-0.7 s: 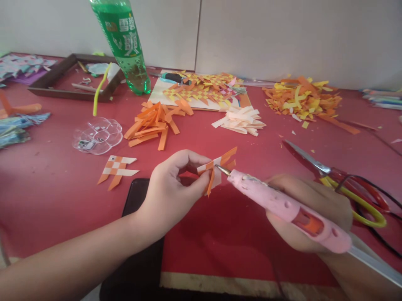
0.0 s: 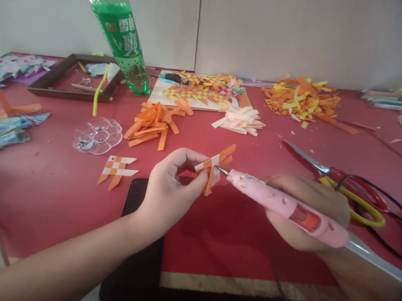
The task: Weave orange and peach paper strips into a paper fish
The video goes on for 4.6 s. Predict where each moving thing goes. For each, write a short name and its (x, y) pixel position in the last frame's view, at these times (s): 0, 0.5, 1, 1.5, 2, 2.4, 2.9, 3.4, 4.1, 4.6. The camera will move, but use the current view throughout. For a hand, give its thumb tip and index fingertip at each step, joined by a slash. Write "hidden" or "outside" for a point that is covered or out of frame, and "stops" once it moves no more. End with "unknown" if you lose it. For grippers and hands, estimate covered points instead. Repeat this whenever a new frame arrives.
orange and peach woven paper piece: (212, 167) (211, 163) (217, 164) (235, 193) (239, 201) (237, 200) (233, 198) (231, 202) (229, 197) (231, 188)
pink hot glue gun: (288, 209) (273, 159) (262, 160) (257, 157) stops
left hand: (209, 170)/(205, 170) (206, 160)/(197, 159) (211, 167)/(203, 159) (226, 198)/(223, 186) (237, 204)/(230, 192) (241, 207)/(231, 190) (241, 203)/(227, 188) (239, 204)/(226, 189) (242, 203)/(227, 208) (235, 187)/(227, 196)
right hand: (267, 196)/(274, 206) (258, 165)/(265, 185) (256, 168)/(285, 183) (237, 212)/(240, 205) (256, 192)/(257, 199) (253, 195)/(264, 200) (258, 194)/(270, 203) (255, 199)/(268, 209) (250, 198)/(262, 195) (253, 186)/(264, 179)

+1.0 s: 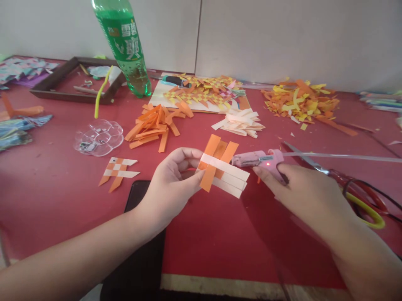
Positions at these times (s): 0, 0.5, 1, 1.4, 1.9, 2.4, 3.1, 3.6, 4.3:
orange and peach woven paper piece: (217, 166) (235, 195) (239, 202) (237, 202) (234, 200) (231, 203) (229, 199) (231, 190) (229, 196)
left hand: (212, 169)/(204, 161) (227, 200)/(223, 188) (237, 206)/(230, 194) (241, 209)/(231, 192) (241, 204)/(228, 189) (239, 206)/(227, 191) (243, 205)/(227, 209) (235, 189)/(228, 198) (240, 196)/(227, 198)
right hand: (256, 170)/(285, 185) (237, 213)/(241, 206) (256, 194)/(257, 200) (253, 197)/(264, 202) (258, 196)/(270, 205) (255, 201)/(268, 211) (250, 200)/(262, 197) (253, 188)/(264, 181) (254, 190)/(258, 183)

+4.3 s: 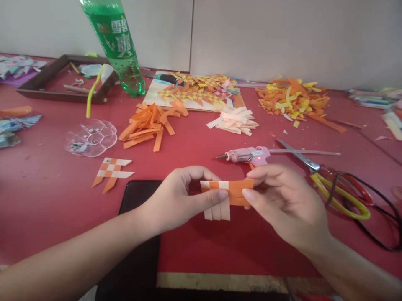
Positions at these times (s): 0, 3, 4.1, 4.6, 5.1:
orange and peach woven paper piece: (222, 193) (198, 162) (202, 163) (203, 163) (201, 167)
scissors with red and yellow handles: (315, 167) (290, 175) (257, 178) (261, 185) (265, 194)
left hand: (232, 193)/(220, 195) (201, 157)/(191, 161) (202, 163)/(192, 167) (205, 162)/(188, 146) (202, 162)/(189, 147)
right hand: (246, 186)/(250, 179) (261, 193)/(285, 177) (253, 188)/(275, 179) unknown

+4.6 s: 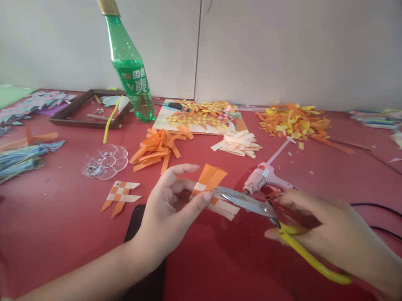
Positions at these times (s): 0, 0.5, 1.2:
scissors with red and yellow handles: (271, 215) (277, 225) (274, 225)

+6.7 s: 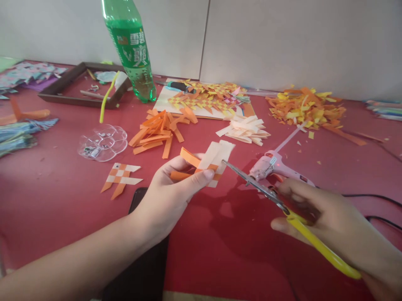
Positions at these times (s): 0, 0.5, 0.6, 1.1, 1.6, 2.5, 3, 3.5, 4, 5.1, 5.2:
orange and peach woven paper piece: (208, 168) (211, 172) (210, 171) (206, 168) (207, 167) (211, 170) (211, 171) (211, 174) (208, 174) (216, 177) (220, 180)
pink hot glue gun: (269, 165) (269, 165) (269, 165) (269, 165) (269, 165) (269, 165) (269, 165) (269, 165) (269, 165) (269, 165) (284, 170)
scissors with red and yellow handles: hidden hidden hidden (272, 197) (273, 194) (275, 198) (275, 197) (274, 198) (278, 189) (249, 219) (249, 219)
left hand: (214, 169)/(210, 167) (213, 168)/(208, 171) (212, 167)/(202, 169) (211, 167)/(196, 169) (213, 170)/(198, 157) (216, 172)/(198, 165) (217, 172)/(199, 166) (218, 174)/(200, 168) (215, 170)/(200, 170) (216, 178)/(201, 160) (217, 180)/(205, 162)

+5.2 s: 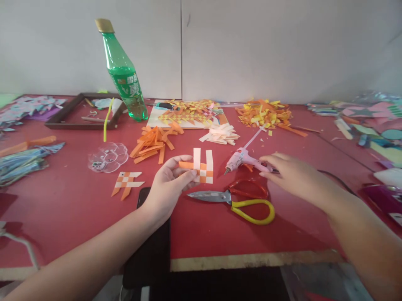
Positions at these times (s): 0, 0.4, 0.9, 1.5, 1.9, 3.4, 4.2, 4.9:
orange and peach woven paper piece: (201, 171) (194, 166) (197, 164) (196, 180) (195, 171) (190, 174) (191, 180) (195, 172)
pink hot glue gun: (242, 158) (254, 154) (256, 151) stops
scissors with red and yellow handles: (226, 197) (226, 197) (226, 197) (248, 191) (247, 176) (250, 192) (250, 198) (252, 197)
left hand: (198, 170)/(190, 160) (196, 164)/(180, 161) (194, 164)/(186, 167) (192, 177)/(190, 180) (192, 179)/(186, 182) (194, 159)/(192, 154) (199, 170)/(189, 152) (196, 155)/(194, 150)
right hand: (263, 170)/(259, 166) (274, 158)/(267, 155) (259, 206)/(242, 191) (264, 216)/(261, 209) (245, 210)/(252, 207) (247, 211)/(265, 217) (260, 228)/(275, 222) (264, 228)/(277, 224)

